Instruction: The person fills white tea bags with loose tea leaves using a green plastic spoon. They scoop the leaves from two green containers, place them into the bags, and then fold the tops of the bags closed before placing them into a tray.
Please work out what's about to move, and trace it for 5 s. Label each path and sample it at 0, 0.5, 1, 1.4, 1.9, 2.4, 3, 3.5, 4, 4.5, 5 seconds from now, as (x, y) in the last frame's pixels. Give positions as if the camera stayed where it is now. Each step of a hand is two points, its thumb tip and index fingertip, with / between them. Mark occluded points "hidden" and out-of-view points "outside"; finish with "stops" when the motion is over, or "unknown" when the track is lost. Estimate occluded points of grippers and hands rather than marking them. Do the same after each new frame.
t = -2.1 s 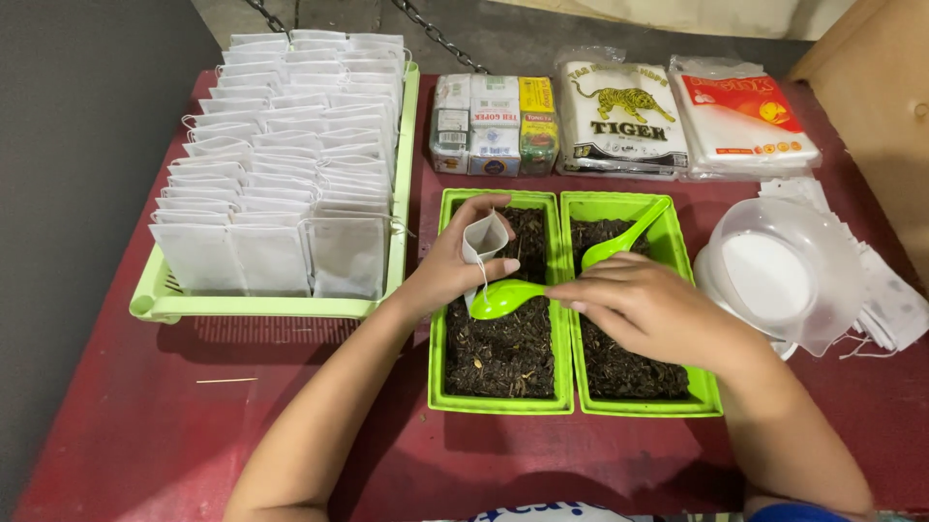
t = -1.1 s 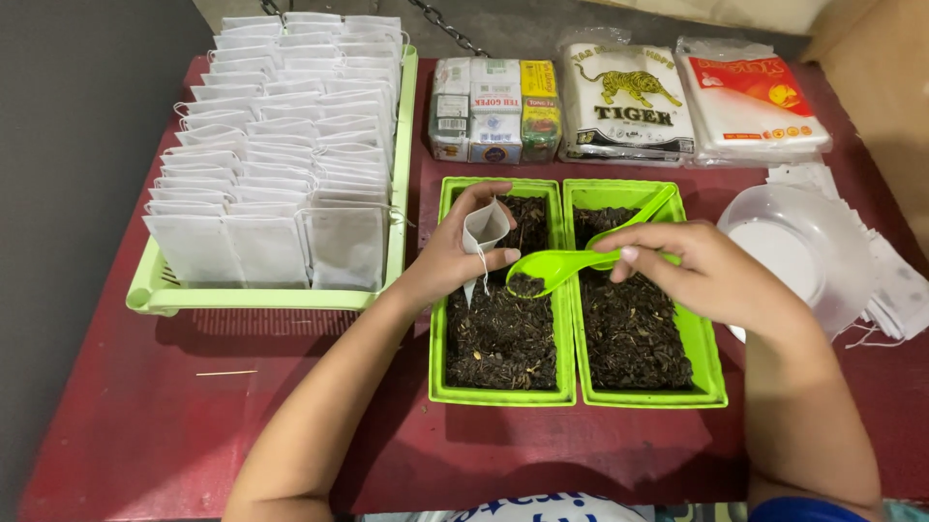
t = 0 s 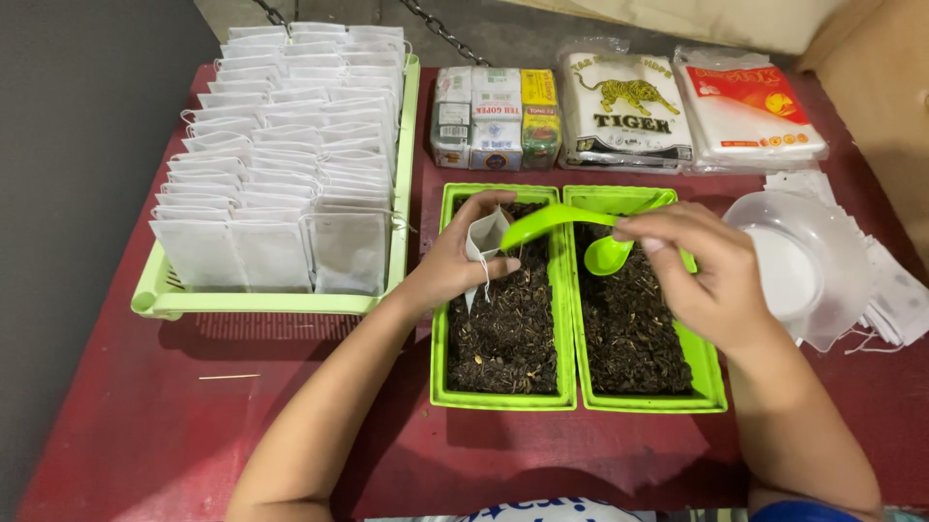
green plastic spoon: (559, 215) (536, 311) (558, 295) (593, 235) (546, 210) (554, 221) (559, 229) (569, 240) (546, 310) stops
right hand: (648, 238)/(619, 225) (587, 300)/(554, 304) (610, 268)/(582, 271) (667, 213)/(647, 217) (610, 237)/(593, 218) (643, 234)/(621, 227) (639, 244)/(617, 244) (647, 242)/(626, 246) (592, 296)/(559, 299) (595, 287)/(571, 287) (597, 295)/(565, 290)

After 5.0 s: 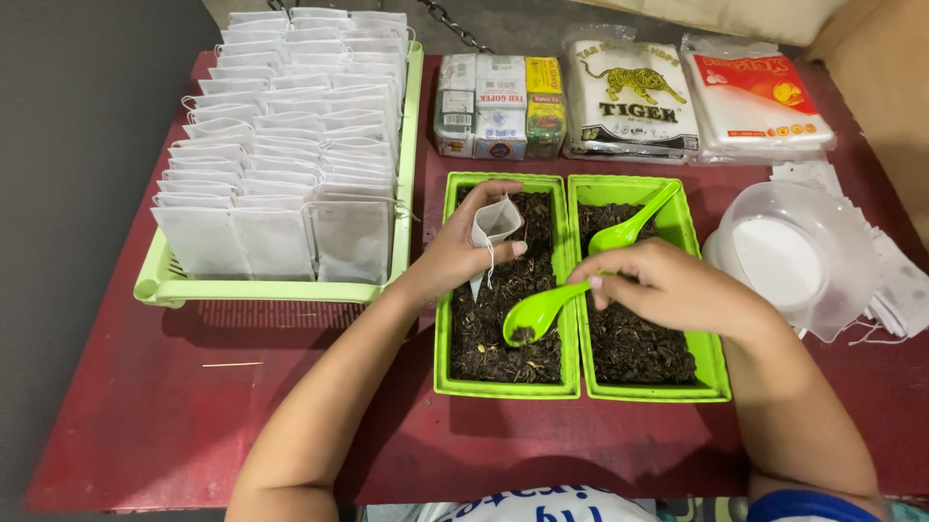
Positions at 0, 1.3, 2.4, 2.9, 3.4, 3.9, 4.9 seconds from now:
white drawstring tea bag: (491, 233) (484, 237) (479, 228) (482, 228) (483, 229) (501, 227) (576, 244)
green plastic spoon: (556, 297) (582, 175) (556, 290) (585, 186) (562, 154) (529, 202) (529, 202)
left hand: (526, 254)/(522, 190) (511, 230)/(506, 190) (511, 234)/(504, 179) (513, 238)/(506, 184) (515, 243)/(500, 180) (553, 250)/(484, 163) (550, 276)/(547, 253)
right hand: (602, 285)/(569, 280) (656, 198)/(640, 178) (602, 266)/(576, 268) (652, 170)/(632, 160) (639, 175)/(614, 155) (557, 259)/(544, 216) (571, 275)/(552, 255)

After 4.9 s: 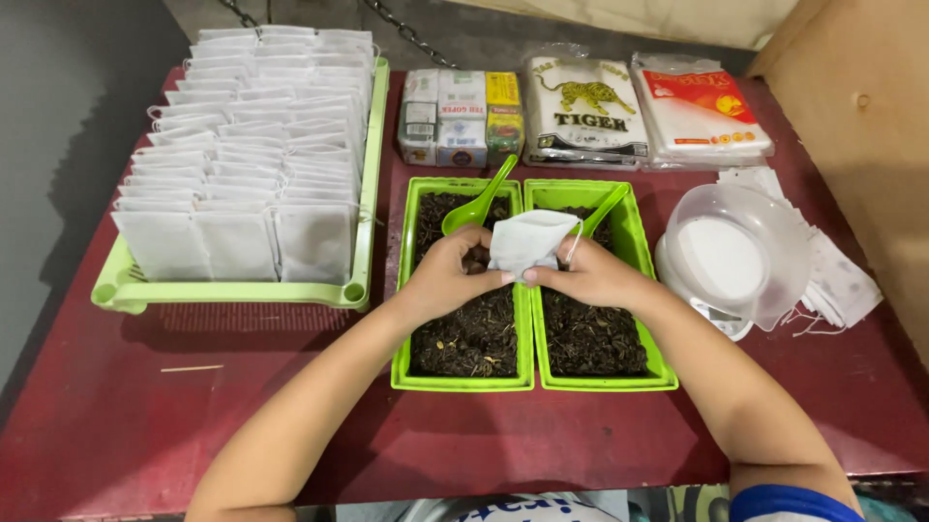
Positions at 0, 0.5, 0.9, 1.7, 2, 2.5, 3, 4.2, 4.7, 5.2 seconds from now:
left hand: (506, 275)/(502, 253) (512, 272)/(508, 261) (509, 261)/(511, 244) (505, 264)/(509, 234) (505, 261)/(506, 230) (513, 279)/(509, 232) (512, 255)/(502, 250) (511, 266)/(502, 262) (509, 265)/(502, 264) (504, 249)/(507, 254)

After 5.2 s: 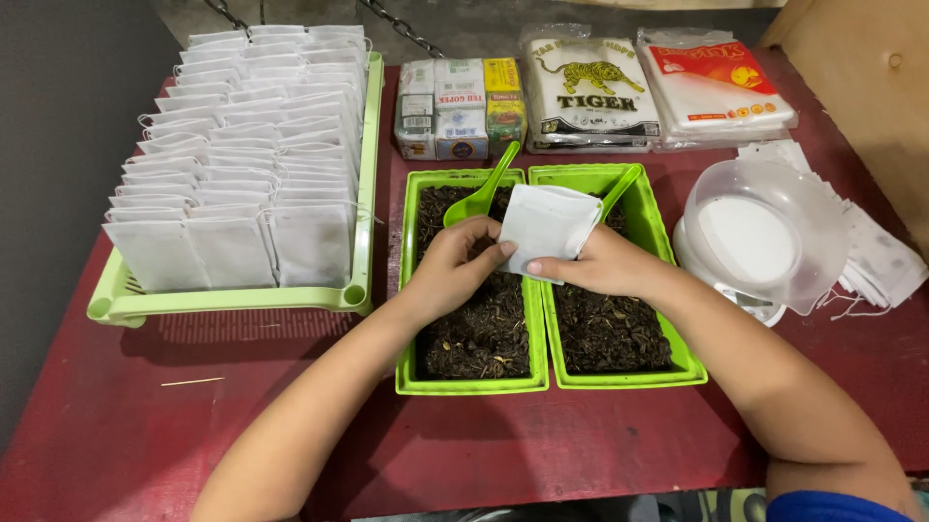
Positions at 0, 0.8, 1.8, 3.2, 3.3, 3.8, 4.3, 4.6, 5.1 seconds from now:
left hand: (509, 242)/(511, 248) (513, 259)/(505, 248) (517, 258)/(518, 243) (519, 270)/(520, 235) (518, 268)/(514, 245) (518, 256)/(511, 251) stops

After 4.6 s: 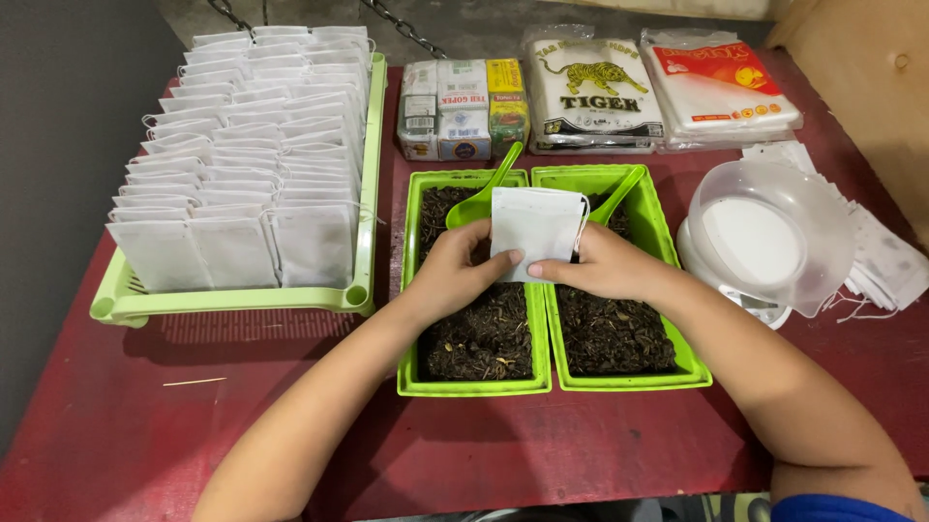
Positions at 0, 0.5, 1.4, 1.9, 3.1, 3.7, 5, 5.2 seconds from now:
left hand: (522, 252)/(513, 253) (518, 258)/(512, 253) (512, 267)/(513, 250) (513, 262)/(514, 254) (520, 273)/(521, 247) (519, 278)/(520, 240) (515, 282)/(516, 223) (519, 281)/(515, 219)
right hand: (532, 265)/(519, 247) (533, 271)/(520, 254) (540, 266)/(523, 251) (538, 271)/(520, 245) (533, 282)/(513, 251) stops

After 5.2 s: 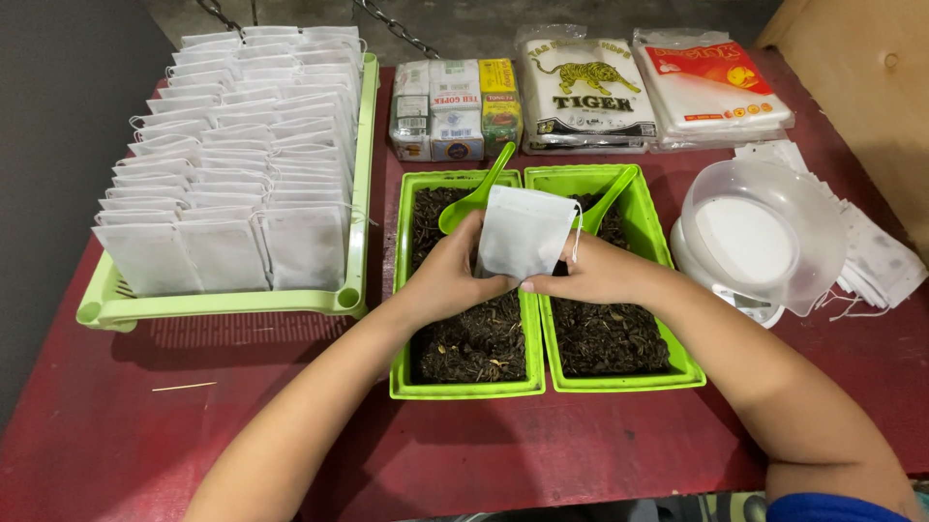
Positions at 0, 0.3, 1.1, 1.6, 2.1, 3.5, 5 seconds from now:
left hand: (513, 282)/(509, 220) (516, 281)/(512, 226) (500, 276)/(509, 232) (510, 267)/(508, 233) (511, 277)/(508, 217) (504, 274)/(509, 227) (506, 276)/(509, 244)
right hand: (529, 286)/(515, 266) (528, 283)/(511, 269) (531, 280)/(507, 249) (528, 265)/(509, 247) (528, 268)/(506, 249) (526, 270)/(507, 257) (524, 285)/(507, 254)

